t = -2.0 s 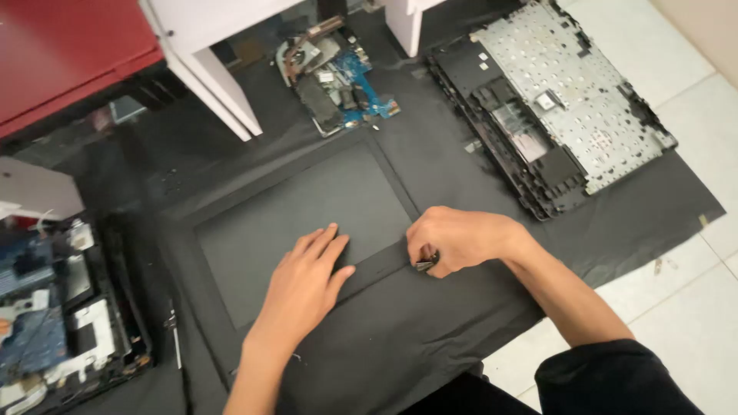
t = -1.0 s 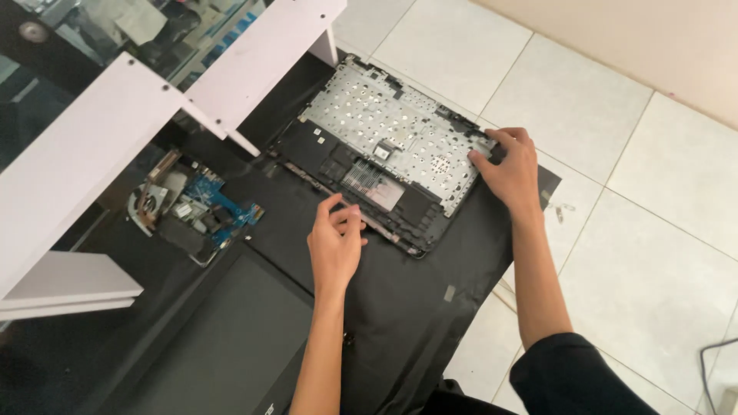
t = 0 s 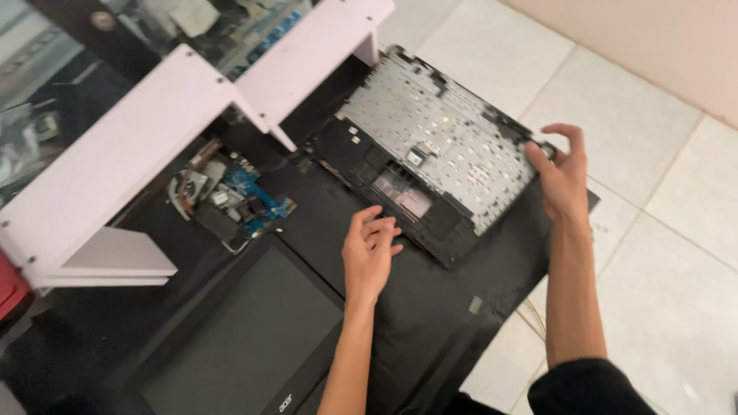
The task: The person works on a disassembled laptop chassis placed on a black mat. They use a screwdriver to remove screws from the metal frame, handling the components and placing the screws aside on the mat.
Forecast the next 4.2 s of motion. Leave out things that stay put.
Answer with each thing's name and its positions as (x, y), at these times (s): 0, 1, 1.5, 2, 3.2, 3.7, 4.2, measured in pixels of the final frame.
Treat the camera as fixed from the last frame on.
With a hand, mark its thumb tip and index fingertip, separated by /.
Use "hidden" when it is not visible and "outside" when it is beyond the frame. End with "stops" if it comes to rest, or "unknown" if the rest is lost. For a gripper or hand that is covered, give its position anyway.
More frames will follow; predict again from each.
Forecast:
black laptop palmrest with silver keyboard plate: (424, 150) (392, 312) (241, 379) (225, 367) (220, 379) outside outside
left hand: (387, 225)/(381, 210) (250, 339)/(263, 322) outside outside outside outside outside
right hand: (529, 147)/(543, 132) (492, 210)/(475, 197) (332, 302)/(309, 255) (310, 289)/(296, 253) (318, 307)/(306, 273) (317, 411)/(298, 354) (335, 390)/(306, 301)

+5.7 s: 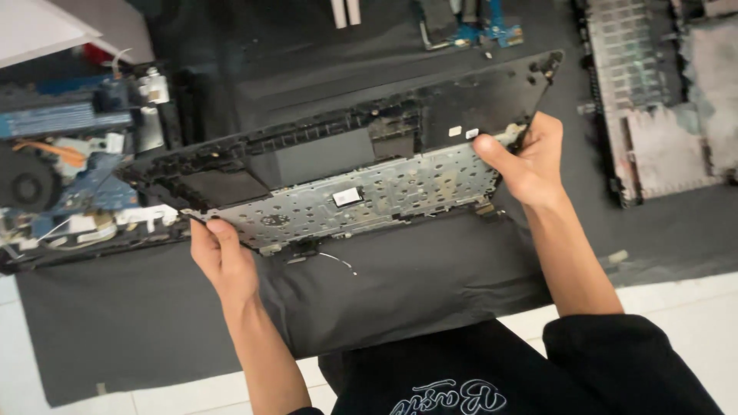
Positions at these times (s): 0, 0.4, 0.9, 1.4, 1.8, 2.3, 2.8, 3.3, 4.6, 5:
black laptop palmrest with silver keyboard plate: (346, 173) (362, 149) (365, 141) (374, 147) (376, 145) (379, 148) (381, 149) (382, 155) stops
left hand: (215, 219)/(215, 194) (236, 184)/(237, 162) (253, 167)/(259, 149) (257, 173)/(266, 159) (270, 171)/(273, 166) (277, 184)/(268, 166) (278, 190)/(272, 173) (308, 262)/(304, 232) (304, 256)/(309, 235) (302, 252)/(310, 236)
right hand: (478, 140)/(483, 125) (495, 115)/(496, 95) (483, 99)/(484, 81) (483, 102)/(485, 83) (479, 109)/(481, 85) (481, 135)/(497, 105) (484, 139)/(499, 112) (505, 226)/(497, 193) (513, 229)/(500, 193) (508, 231)/(496, 211)

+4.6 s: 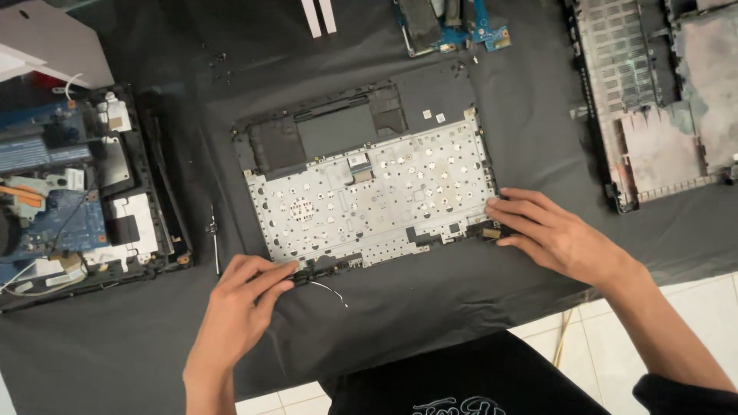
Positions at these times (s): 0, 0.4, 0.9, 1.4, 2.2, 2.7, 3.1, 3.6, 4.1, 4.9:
left hand: (290, 287)/(293, 265) (287, 283)/(294, 265) (288, 281)/(295, 262) (288, 280)/(296, 261) (288, 281)/(296, 261) (288, 282)/(297, 263) (288, 281)/(297, 262) (289, 285)/(299, 265) (294, 286)/(301, 265) (502, 238)/(496, 213)
right hand: (502, 246)/(488, 211) (497, 248)/(484, 229) (505, 256)/(481, 246) (502, 242)/(510, 217) (511, 238)/(501, 205) (507, 243)/(492, 214) (497, 242)/(479, 207) (497, 241)/(501, 230) (504, 234)/(488, 206) (519, 235)/(509, 195)

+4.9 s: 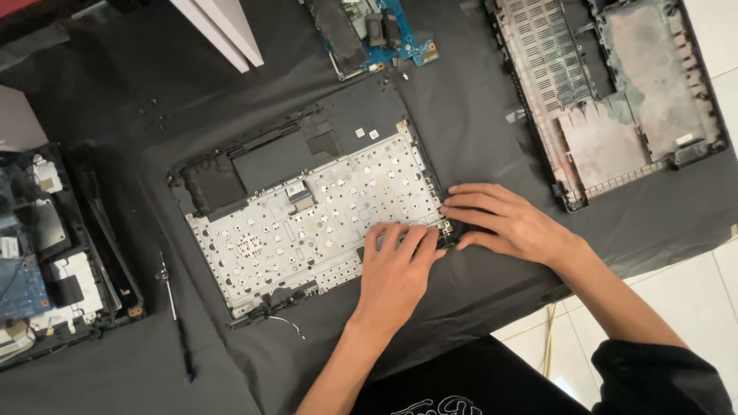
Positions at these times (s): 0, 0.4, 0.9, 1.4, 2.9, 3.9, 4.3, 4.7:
left hand: (443, 254)/(433, 230) (441, 249)/(436, 232) (438, 245)/(436, 240) (436, 241)/(441, 218) (432, 237)/(431, 218) (426, 232)/(432, 219) (422, 231)/(426, 210) (395, 259)/(403, 236)
right hand: (463, 246)/(447, 208) (462, 244)/(447, 214) (461, 243)/(448, 220) (458, 239)/(443, 200) (453, 235)/(434, 179) (446, 229)/(430, 187) (442, 222)/(431, 186) (439, 221)/(432, 184)

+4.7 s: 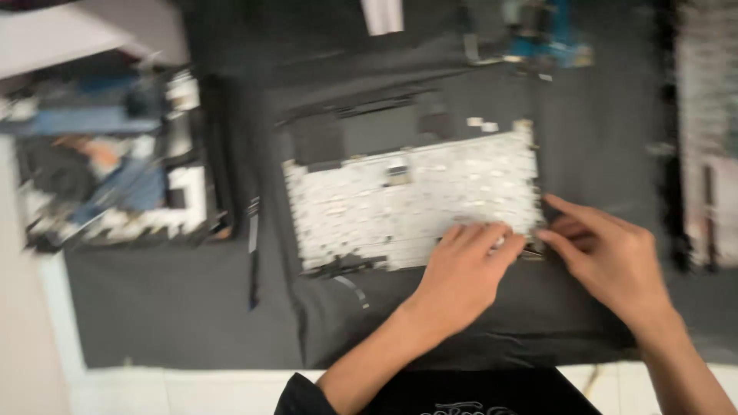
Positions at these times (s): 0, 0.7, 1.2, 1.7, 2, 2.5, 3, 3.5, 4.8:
black laptop palmrest with silver keyboard plate: (409, 179) (409, 179) (409, 179) (409, 179) (409, 179) (409, 179) (409, 179) (409, 179) (393, 188)
black Acer laptop screen panel: (381, 130) (381, 130) (381, 130) (381, 130) (381, 130) (381, 130) (381, 130) (381, 130) (353, 119)
left hand: (489, 261)/(507, 239) (295, 271)/(293, 263) (298, 267)/(296, 263) (294, 264)/(293, 254) (293, 261)/(292, 254) (292, 257)/(292, 250) (296, 259)/(294, 254) (296, 250)/(286, 233) (278, 251)/(280, 224)
right hand: (544, 234)/(549, 193) (311, 280)/(300, 256) (310, 276)/(315, 265) (308, 271)/(312, 265) (307, 266)/(310, 258) (315, 259)/(315, 250) (318, 264)/(319, 255) (526, 196)/(548, 170) (620, 223)/(603, 181)

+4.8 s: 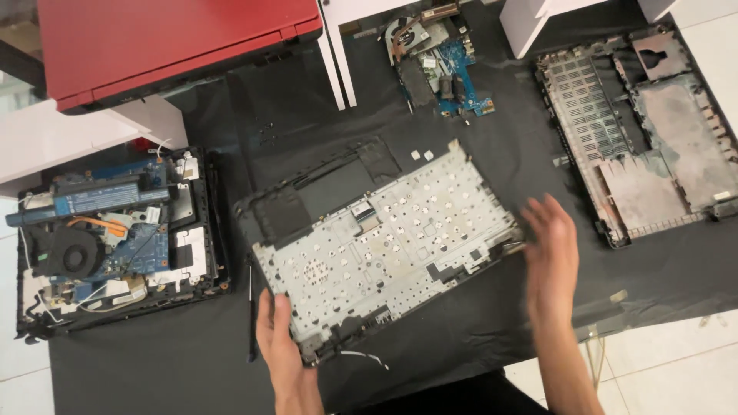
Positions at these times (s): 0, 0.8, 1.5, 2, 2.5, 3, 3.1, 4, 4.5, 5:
black laptop palmrest with silver keyboard plate: (375, 236) (455, 277) (421, 253) (395, 222) (391, 217) (391, 214) (390, 213) (386, 214) stops
black Acer laptop screen panel: (337, 187) hidden hidden (414, 254) (412, 256) stops
left hand: (282, 297)/(282, 278) (272, 304)/(328, 264) (280, 303)/(297, 282) (293, 302)/(314, 299) (297, 291)/(288, 283) (294, 279)/(288, 278) (296, 278)/(289, 280) (468, 322)/(474, 304) (293, 262)/(288, 238) (292, 265)/(291, 241)
right hand: (543, 225)/(527, 202) (527, 256)/(520, 240) (562, 212)/(514, 203) (474, 180)/(467, 166) (482, 205)/(489, 180) (481, 202)/(488, 180) (481, 202)/(489, 180) (485, 200)/(487, 177) (466, 193)/(465, 166) (465, 194)/(459, 171)

